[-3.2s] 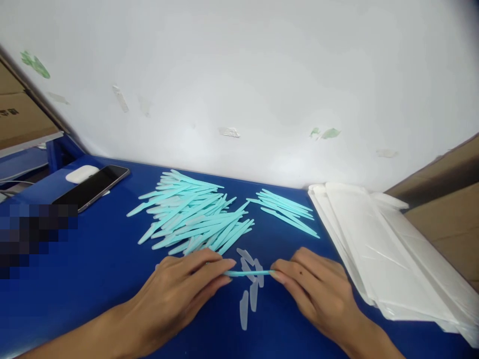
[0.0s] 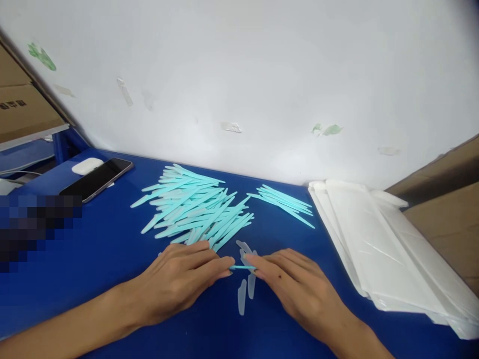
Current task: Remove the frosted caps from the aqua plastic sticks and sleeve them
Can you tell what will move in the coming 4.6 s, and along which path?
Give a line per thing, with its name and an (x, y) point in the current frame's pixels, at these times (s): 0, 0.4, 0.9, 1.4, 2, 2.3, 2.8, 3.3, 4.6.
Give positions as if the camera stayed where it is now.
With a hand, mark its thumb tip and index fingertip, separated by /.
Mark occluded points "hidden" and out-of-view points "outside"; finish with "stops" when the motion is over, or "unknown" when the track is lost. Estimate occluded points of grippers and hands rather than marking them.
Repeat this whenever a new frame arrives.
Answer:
aqua plastic stick: (242, 267) (210, 211) hidden hidden hidden hidden hidden hidden hidden
aqua plastic stick: (292, 212) (292, 212) (283, 212) (281, 227) (288, 225) (277, 236) (252, 243) (256, 248) (248, 249)
frosted plastic cap: hidden (161, 284) (161, 284) (165, 289) (216, 221) (226, 206) (222, 223) (224, 227) hidden
left hand: (222, 268)/(237, 260) (196, 217)/(203, 213) (192, 227)/(194, 225) (161, 292)/(165, 284) (217, 225)/(213, 225) (222, 212)/(229, 206) (224, 221)/(218, 220) (225, 220)/(221, 230) (220, 237)/(235, 234)
right hand: (267, 270)/(250, 253) (297, 225)/(294, 206) (304, 229)/(292, 213) (302, 231)/(289, 215) (292, 231)/(292, 234) (293, 240)/(285, 238) (288, 248)/(281, 243) (292, 250)/(282, 245) (279, 250)/(270, 234)

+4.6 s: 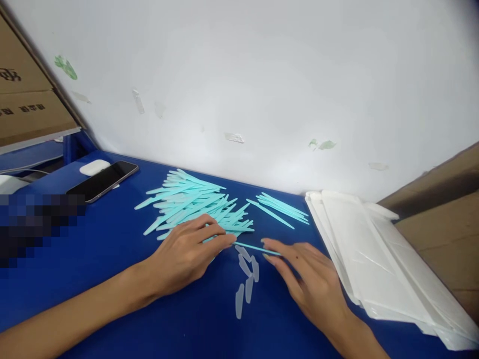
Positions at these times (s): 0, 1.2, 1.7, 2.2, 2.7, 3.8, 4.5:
aqua plastic stick: (271, 214) (270, 221) (260, 232) (250, 235) (251, 238) (247, 248) (248, 249)
frosted plastic cap: hidden hidden (234, 214) (227, 222) (228, 223) (230, 239) (228, 242)
left hand: (221, 240)/(235, 238) (158, 274)/(176, 268) (238, 211)/(231, 213) (232, 215)/(215, 227) (229, 212)/(215, 225) (242, 237)/(225, 242) (238, 246)/(237, 246)
right hand: (276, 255)/(268, 238) (292, 242)/(279, 218) (280, 249)/(270, 237) (278, 255)/(266, 240) (279, 254)/(266, 241) (274, 262)/(260, 248) (274, 263)/(260, 250)

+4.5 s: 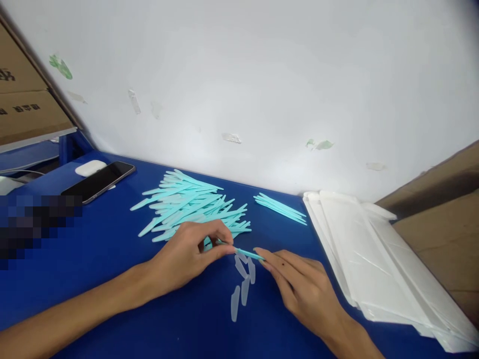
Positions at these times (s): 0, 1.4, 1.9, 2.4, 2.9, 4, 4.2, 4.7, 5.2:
aqua plastic stick: hidden hidden hidden (285, 207) (274, 238) (269, 249) (270, 249) (258, 251) (258, 251)
frosted plastic cap: (239, 254) (239, 254) (239, 254) (241, 255) (235, 243) (227, 227) (228, 228) (231, 235) (231, 235)
left hand: (234, 248)/(232, 248) (225, 246)/(232, 219) (215, 235)/(222, 217) (215, 249)/(241, 241) (224, 244)/(233, 242) (225, 230)/(225, 225) (226, 228)/(225, 225) (229, 234)/(227, 231) (230, 235)/(229, 232)
right hand: (270, 266)/(255, 253) (293, 236)/(285, 223) (295, 236)/(286, 226) (309, 235)/(299, 210) (296, 241)/(283, 226) (278, 251)/(280, 254) (279, 249)/(282, 256) (269, 257)/(265, 256) (270, 258)/(266, 255)

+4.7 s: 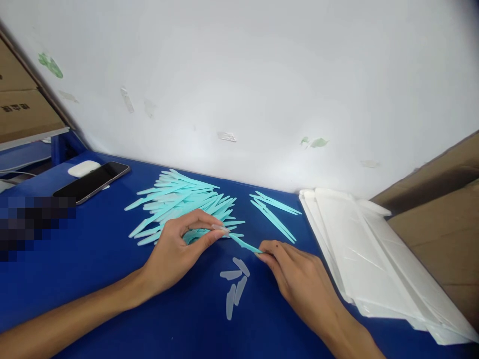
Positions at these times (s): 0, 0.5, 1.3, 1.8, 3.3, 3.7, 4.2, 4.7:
aqua plastic stick: (253, 248) (253, 249) (245, 258) hidden hidden hidden hidden hidden
aqua plastic stick: (275, 220) (275, 220) (275, 220) (264, 217) (264, 222) (263, 229) (247, 245) (242, 255)
frosted plastic cap: (231, 274) (231, 274) (231, 274) (231, 274) (229, 244) (220, 229) (222, 230) (226, 247)
left hand: (223, 232)/(222, 229) (224, 233)/(223, 230) (220, 253)/(238, 250) (194, 213)/(190, 215) (208, 244)/(235, 242) (218, 235)/(226, 224) (223, 228)/(218, 228) (231, 246)/(227, 247)
right hand: (264, 255)/(261, 254) (265, 255)/(261, 253) (267, 259)/(259, 254) (276, 242)/(267, 225) (283, 244)/(271, 225) (286, 247)/(268, 223) (272, 260)/(254, 242) (269, 266)/(246, 250)

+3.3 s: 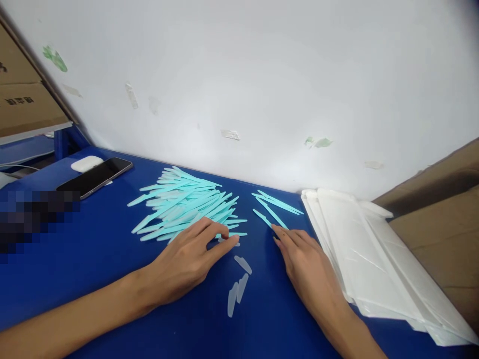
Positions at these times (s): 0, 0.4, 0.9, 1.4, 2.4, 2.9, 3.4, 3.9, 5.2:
aqua plastic stick: (268, 221) (266, 228) (252, 243) (246, 254) hidden hidden hidden hidden hidden
aqua plastic stick: (274, 214) (274, 214) (274, 214) (274, 214) (268, 216) (265, 221) (263, 232) (251, 241) (247, 251)
frosted plastic cap: (233, 242) (224, 228) (226, 229) (230, 245) hidden hidden hidden hidden hidden
frosted plastic cap: (243, 264) (243, 264) (243, 264) (243, 264) (243, 264) (245, 265) (239, 235) (226, 232) (231, 245)
left hand: (212, 242)/(239, 241) (222, 233)/(230, 223) (227, 227)/(223, 226) (235, 245)/(231, 246) (187, 210)/(198, 198) (229, 268)/(250, 266) (221, 244)/(242, 234) (225, 233)/(230, 231) (231, 244)/(237, 244)
right hand: (286, 244)/(274, 225) (289, 247)/(271, 223) (275, 260)/(258, 241) (272, 265)/(249, 249) (277, 243)/(268, 225) (288, 246)/(268, 225) (288, 247)/(267, 226) (279, 255)/(254, 242) (280, 262)/(252, 247)

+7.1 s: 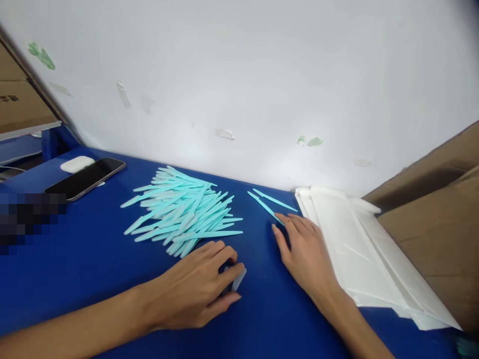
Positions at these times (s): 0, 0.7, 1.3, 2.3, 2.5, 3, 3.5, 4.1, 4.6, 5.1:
aqua plastic stick: (269, 209) (267, 217) (265, 222) (248, 231) (246, 237) (245, 234) hidden hidden hidden hidden
aqua plastic stick: (275, 200) (275, 200) (275, 200) (275, 200) (275, 200) (275, 200) (273, 199) (262, 217) (258, 223) (254, 228)
frosted plastic cap: hidden (224, 265) (230, 252) (221, 225) (225, 233) hidden hidden hidden hidden hidden
frosted plastic cap: (239, 280) (239, 280) (239, 280) (239, 280) (239, 280) (239, 280) (239, 280) (241, 271) (239, 243) (230, 218)
left hand: (234, 294)/(247, 272) (232, 272)/(220, 260) (218, 256)/(232, 250) (195, 230)/(222, 221) (205, 237)/(230, 231) (202, 231)/(229, 227) (198, 215)/(190, 213) (229, 269)/(236, 269) (211, 245)/(235, 243) (207, 222)/(221, 220)
right hand: (276, 229)/(275, 215) (286, 235)/(273, 219) (281, 232)/(275, 226) (275, 241)/(265, 234) (274, 244)/(263, 239) (268, 244)/(261, 225) (267, 227)/(278, 203) (271, 232)/(264, 221) (276, 235)/(262, 220) (272, 236)/(267, 236)

